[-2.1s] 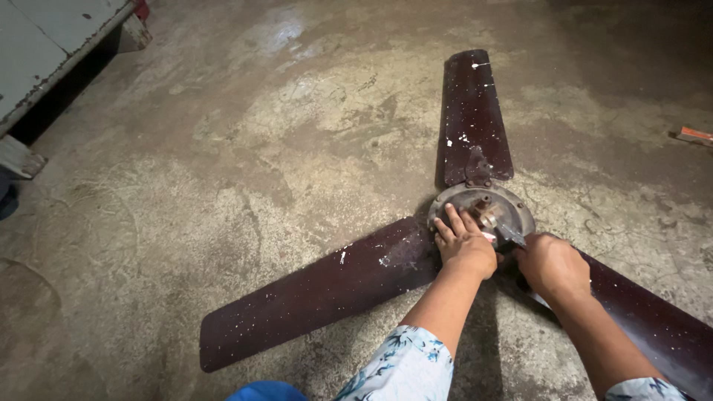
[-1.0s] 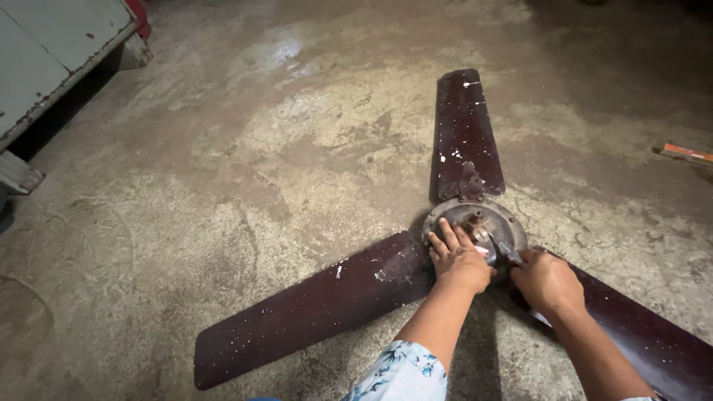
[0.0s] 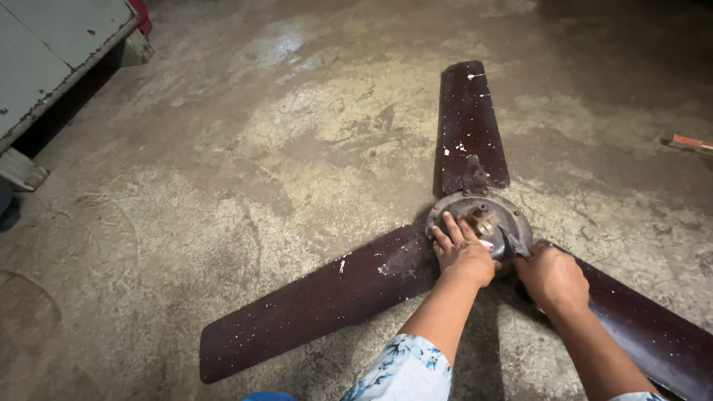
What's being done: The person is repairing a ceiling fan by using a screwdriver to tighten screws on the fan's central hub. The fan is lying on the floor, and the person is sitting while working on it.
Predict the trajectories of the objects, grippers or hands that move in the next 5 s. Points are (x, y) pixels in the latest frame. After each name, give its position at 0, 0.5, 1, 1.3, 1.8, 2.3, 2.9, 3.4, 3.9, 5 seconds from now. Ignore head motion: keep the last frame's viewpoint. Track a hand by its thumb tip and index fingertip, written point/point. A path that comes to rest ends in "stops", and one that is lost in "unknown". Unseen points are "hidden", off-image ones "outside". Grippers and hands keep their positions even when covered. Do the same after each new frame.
metal pliers: (516, 245) (515, 246) (514, 244) (515, 244) (513, 245) (514, 246) (543, 242) (546, 268) (537, 264) (532, 264)
right hand: (515, 262)/(530, 256) (513, 262)/(528, 254) (515, 259)/(527, 254) (514, 260)/(530, 256) (516, 262)/(527, 255) (516, 261)/(526, 254) (548, 243)/(556, 251) (563, 275)/(565, 265) (546, 272)/(546, 266) (541, 264)/(542, 258)

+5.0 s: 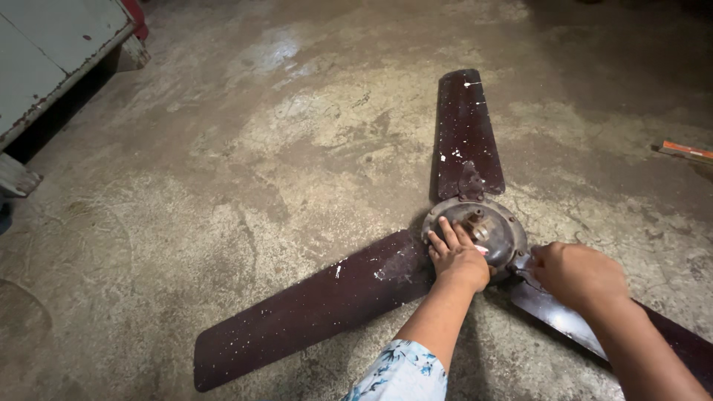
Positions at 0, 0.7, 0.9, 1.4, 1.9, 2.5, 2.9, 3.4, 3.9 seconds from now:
right hand: (535, 267)/(536, 261) (533, 265)/(549, 261) (547, 276)/(549, 265) (556, 270)/(535, 264) (538, 269)/(535, 263) (534, 265)/(548, 272) (538, 268)/(539, 271) (539, 267)/(546, 271) (540, 270)/(554, 280)

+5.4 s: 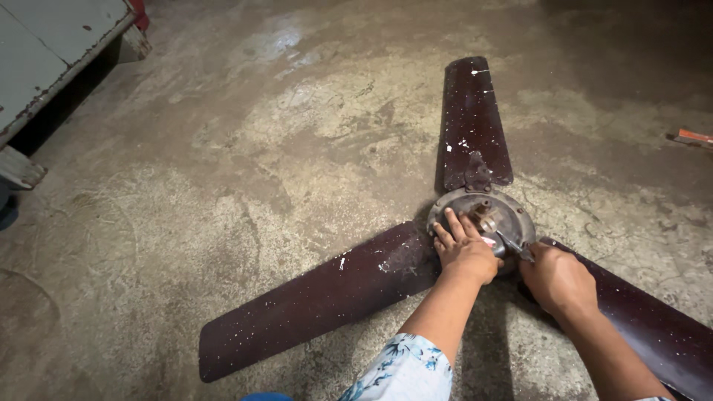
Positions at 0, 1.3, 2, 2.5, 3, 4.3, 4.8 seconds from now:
metal pliers: (520, 251) (546, 269) (541, 265) stops
right hand: (522, 262)/(530, 251) (562, 281)/(563, 270) (565, 281)/(550, 262) (575, 276)/(553, 265) (584, 268)/(553, 260) (540, 262)/(560, 266) (566, 267)/(554, 256)

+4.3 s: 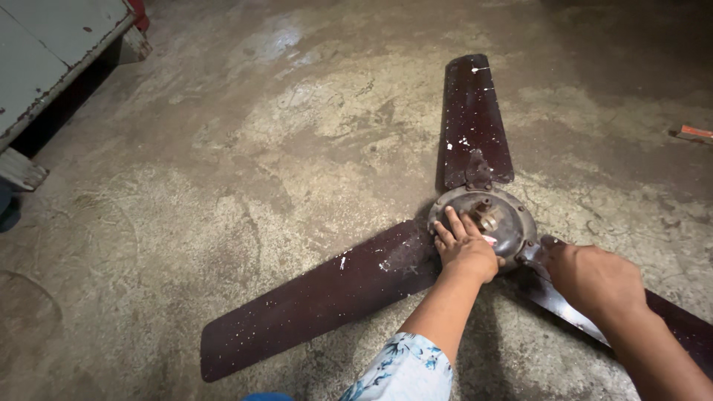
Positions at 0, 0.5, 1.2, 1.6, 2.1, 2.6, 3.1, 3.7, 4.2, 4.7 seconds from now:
right hand: (540, 260)/(560, 263) (566, 265)/(555, 254) (559, 272)/(542, 258) (555, 267)/(538, 255) (547, 268)/(541, 260) (556, 266)/(537, 255) (544, 267)/(545, 266) (556, 266)/(536, 256) (546, 255)/(565, 266) (563, 279)/(562, 268)

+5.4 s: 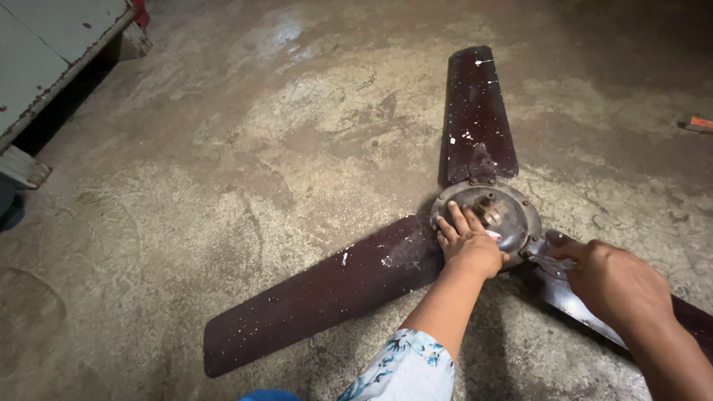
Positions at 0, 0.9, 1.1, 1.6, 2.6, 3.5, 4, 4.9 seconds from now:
right hand: (580, 275)/(557, 255) (590, 264)/(552, 258) (588, 262)/(552, 255) (562, 263)/(563, 261) (576, 265)/(556, 247) (564, 271)/(553, 255) (556, 262)/(561, 259) (565, 264)/(568, 257)

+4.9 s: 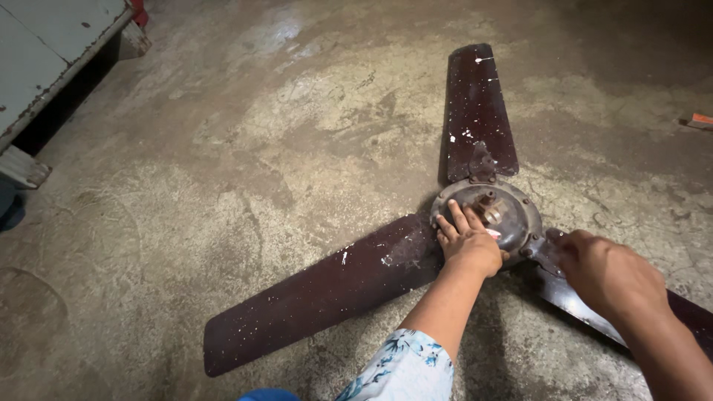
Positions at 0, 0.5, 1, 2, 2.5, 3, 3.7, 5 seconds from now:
metal pliers: (545, 256) (542, 257) (540, 257) (555, 238) (525, 240) (527, 240) (522, 235) hidden
thin screwdriver: hidden hidden hidden hidden (513, 230) (515, 230) hidden (587, 231)
left hand: (507, 254)/(463, 205) (506, 254)/(461, 205) (506, 253)/(462, 205) (508, 253)/(463, 203) (504, 252)/(459, 202) (507, 252)/(461, 202) (507, 252)/(461, 202) (537, 240)/(535, 237)
right hand: (564, 262)/(568, 254) (560, 265)/(560, 261) (552, 264)/(555, 263) (538, 248)/(565, 256) (525, 250)/(532, 243) (527, 252)/(536, 239) (530, 249)/(536, 244) (573, 246)/(562, 241)

